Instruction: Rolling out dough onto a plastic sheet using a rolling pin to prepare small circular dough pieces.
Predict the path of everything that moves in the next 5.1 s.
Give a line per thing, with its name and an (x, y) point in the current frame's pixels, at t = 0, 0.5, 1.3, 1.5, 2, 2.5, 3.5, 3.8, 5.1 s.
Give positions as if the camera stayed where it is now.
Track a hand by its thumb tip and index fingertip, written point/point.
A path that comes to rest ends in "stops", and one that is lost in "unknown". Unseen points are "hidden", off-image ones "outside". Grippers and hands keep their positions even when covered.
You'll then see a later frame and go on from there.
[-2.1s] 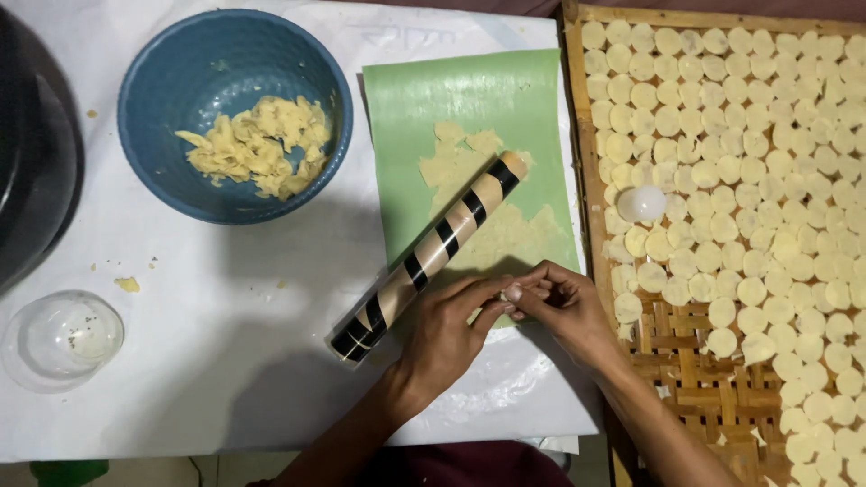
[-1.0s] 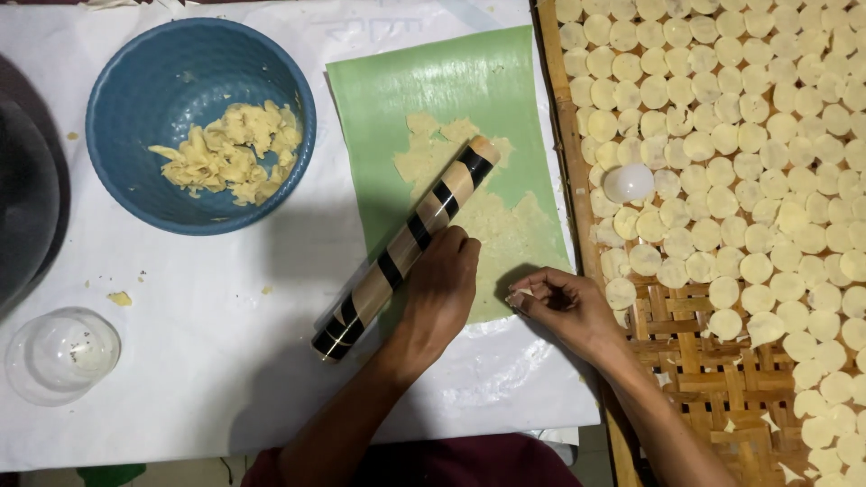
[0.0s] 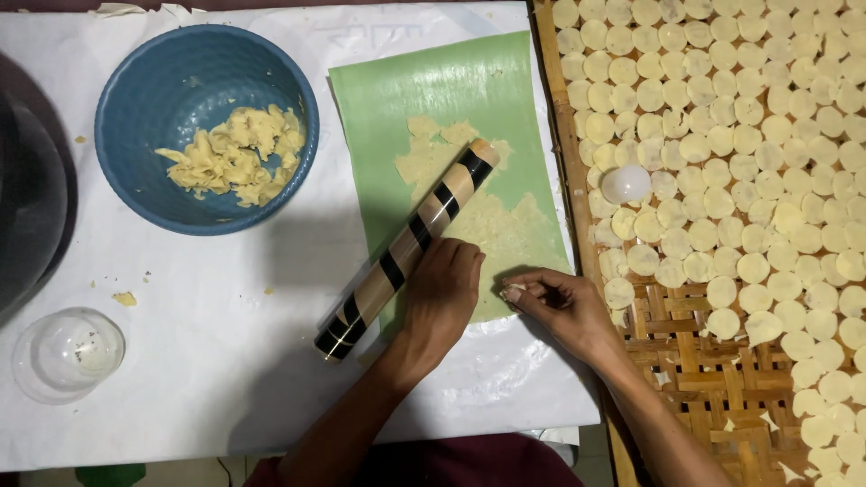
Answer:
small lump of dough: (511, 292) (512, 293) (514, 289) (509, 295) (504, 297) (501, 300) (507, 297) (521, 289) (491, 143)
left hand: (483, 255)/(476, 260) (476, 256)/(474, 270) (480, 247)/(482, 259) (507, 303)/(514, 284) (503, 310)/(501, 286) (473, 287)/(470, 280) (446, 272)/(437, 242) (424, 262)/(398, 241) (458, 213)/(421, 154)
right hand: (503, 291)/(501, 280) (503, 293)/(502, 280) (507, 288)/(503, 274) (506, 293)/(501, 278) (507, 294)/(497, 274) (504, 297)/(495, 292) (512, 295)/(502, 288) (517, 289)/(513, 283) (496, 144)/(490, 129)

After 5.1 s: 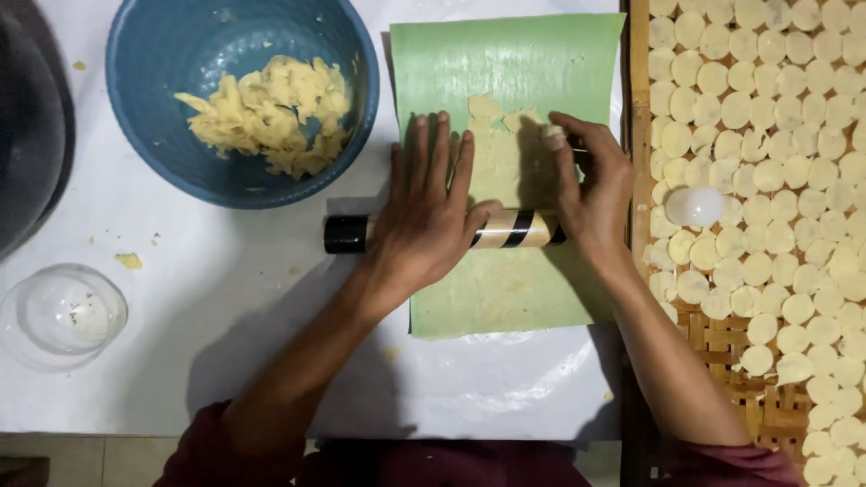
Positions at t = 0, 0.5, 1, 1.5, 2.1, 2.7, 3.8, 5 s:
wooden rolling pin with black stripes: (449, 230) (437, 205) (444, 263) (444, 285) (440, 275) (441, 255) (438, 267) (441, 215)
small lump of dough: (552, 134) (468, 268) hidden hidden hidden hidden hidden hidden
left hand: (499, 206)/(470, 134) (435, 237)/(400, 207) (434, 290)/(415, 252) (438, 302)/(439, 266) (447, 281)/(415, 222) (432, 227)/(408, 167) (439, 290)/(416, 238) (427, 240)/(406, 191)
right hand: (560, 136)/(553, 117) (468, 279)/(474, 275) (469, 331)/(449, 306) (476, 268)/(479, 218) (463, 256)/(475, 196) (459, 210)/(469, 148) (463, 238)/(475, 181) unknown

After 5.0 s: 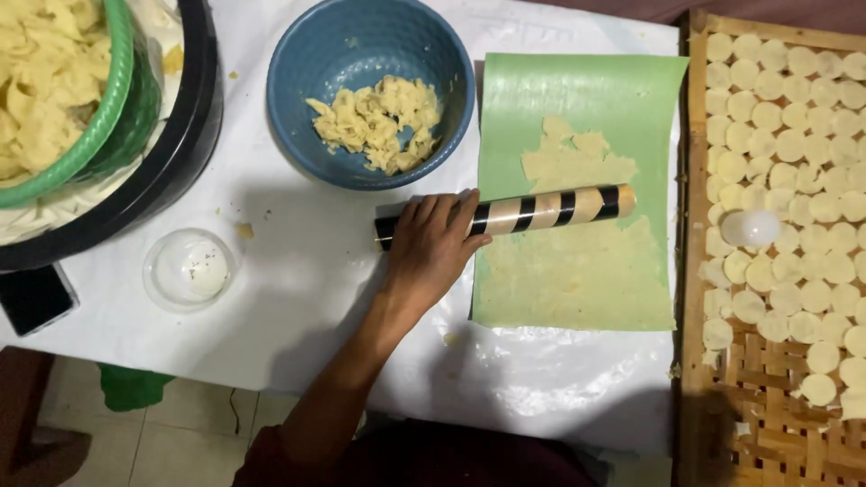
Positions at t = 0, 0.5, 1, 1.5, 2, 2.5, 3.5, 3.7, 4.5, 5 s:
wooden rolling pin with black stripes: (505, 216) (515, 250) (512, 234) (517, 241) (510, 214) (517, 207) (510, 210) (512, 224) (527, 222) (527, 222)
small pinch of dough: hidden hidden hidden hidden hidden hidden hidden (417, 97) (438, 114) (436, 126)
left hand: (488, 240)/(475, 193) (486, 273)/(483, 229) (489, 215)/(468, 170) (508, 234)/(475, 186) (482, 193)/(471, 175) (485, 193)/(480, 196) (470, 198)/(467, 204) (478, 192)/(475, 194) (429, 113)/(430, 107) (418, 118)/(424, 111)

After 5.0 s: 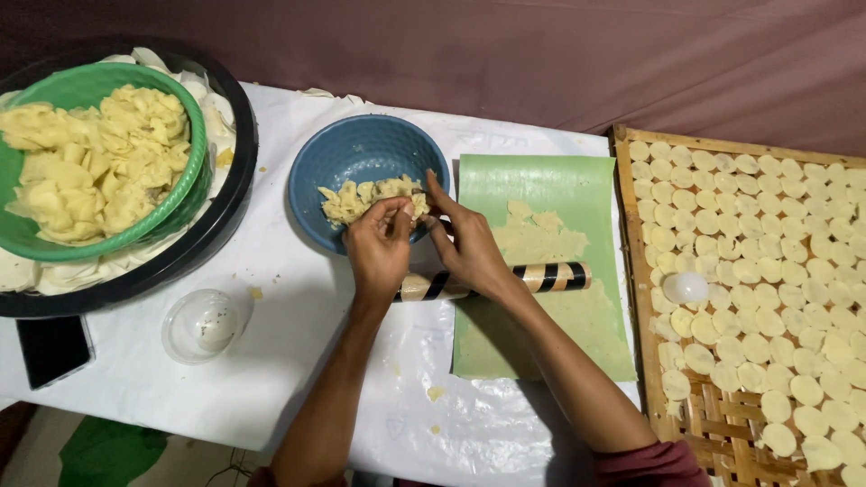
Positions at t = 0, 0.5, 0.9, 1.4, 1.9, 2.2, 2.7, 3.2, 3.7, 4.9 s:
wooden rolling pin with black stripes: (476, 283) (476, 283) (476, 283) (476, 283) (476, 283) (476, 283) (478, 276) (481, 280) (481, 299) (472, 325)
small pinch of dough: (419, 212) (423, 216) (435, 251) (448, 293) (461, 333) (469, 330) (460, 340) (460, 340) (460, 340) (468, 352)
left hand: (407, 207)/(412, 203) (420, 209)/(419, 207) (393, 203)/(383, 221) (353, 213)/(356, 199) (432, 230)/(434, 228) (433, 226)/(446, 223) (446, 260)/(445, 249) (451, 265)/(427, 285) (451, 323)/(453, 280) (446, 350)/(449, 312)
right hand: (432, 222)/(429, 176) (418, 223)/(421, 199) (684, 331)/(675, 319) (601, 274)/(588, 269) (460, 340)/(464, 336) (470, 344)/(468, 327) (558, 436)/(566, 401) (536, 457)/(522, 423) (518, 319)/(525, 292) (486, 374)/(479, 355)

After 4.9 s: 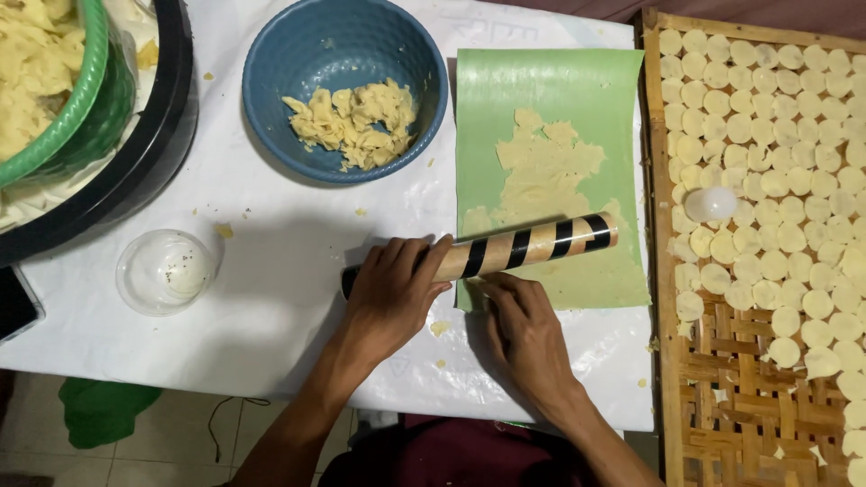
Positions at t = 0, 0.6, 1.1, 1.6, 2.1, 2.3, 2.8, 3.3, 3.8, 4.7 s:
wooden rolling pin with black stripes: (480, 256) (477, 274) (479, 252) (476, 236) (468, 221) (474, 243) (489, 273) (475, 292) (464, 291) (479, 258)
left hand: (447, 281)/(449, 240) (457, 300)/(461, 264) (464, 254)/(438, 206) (453, 218)/(420, 181) (452, 250)/(426, 223) (455, 270)/(443, 231) (462, 302)/(458, 263) (468, 337)/(445, 293) (466, 343)/(436, 306) (462, 246)/(434, 206)
right hand: (494, 304)/(485, 286) (495, 268)/(505, 221) (486, 224)/(496, 172) (478, 182)/(492, 135) (505, 135)/(511, 104) (504, 214)/(505, 175) (498, 271)/(519, 220) (480, 272)/(475, 223) (434, 255)/(433, 197) (478, 227)/(483, 179)

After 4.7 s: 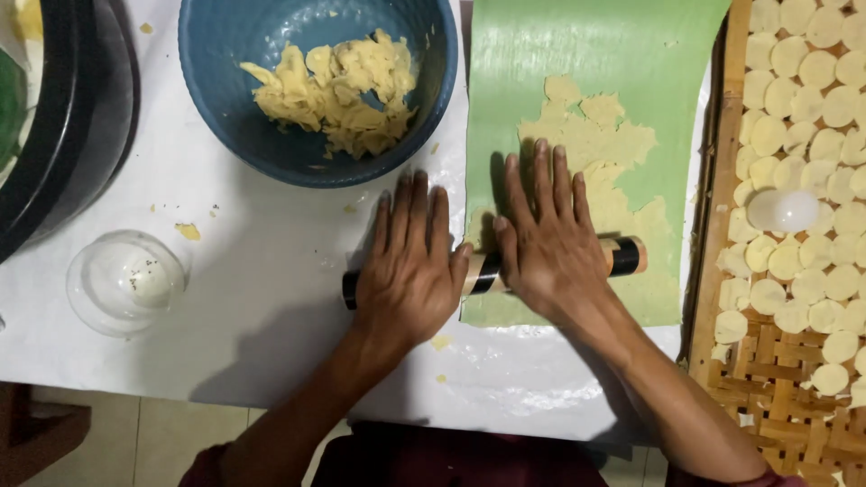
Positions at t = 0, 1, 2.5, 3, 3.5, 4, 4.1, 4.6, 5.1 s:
wooden rolling pin with black stripes: (492, 272) (498, 277) (508, 275) (523, 227) (529, 193) (515, 246) (516, 268) (516, 312) (517, 266)
green plastic sheet: (580, 157) (580, 157) (580, 157) (580, 157) (580, 157) (576, 203) (574, 218) stops
left hand: (474, 246)/(443, 192) (444, 285)/(466, 249) (455, 284)/(464, 252) (494, 192)/(471, 129) (504, 108)/(478, 78) (499, 256)/(481, 201) (483, 294)/(476, 255) (486, 313)/(488, 285) (498, 234)/(478, 163)
right hand: (497, 220)/(508, 157) (524, 232)/(556, 173) (501, 285)/(517, 236) (514, 178)/(529, 120) (532, 82)/(571, 9) (541, 72)/(563, 13) (545, 96)/(566, 34) (534, 320)/(547, 274) (530, 232)/(554, 165)

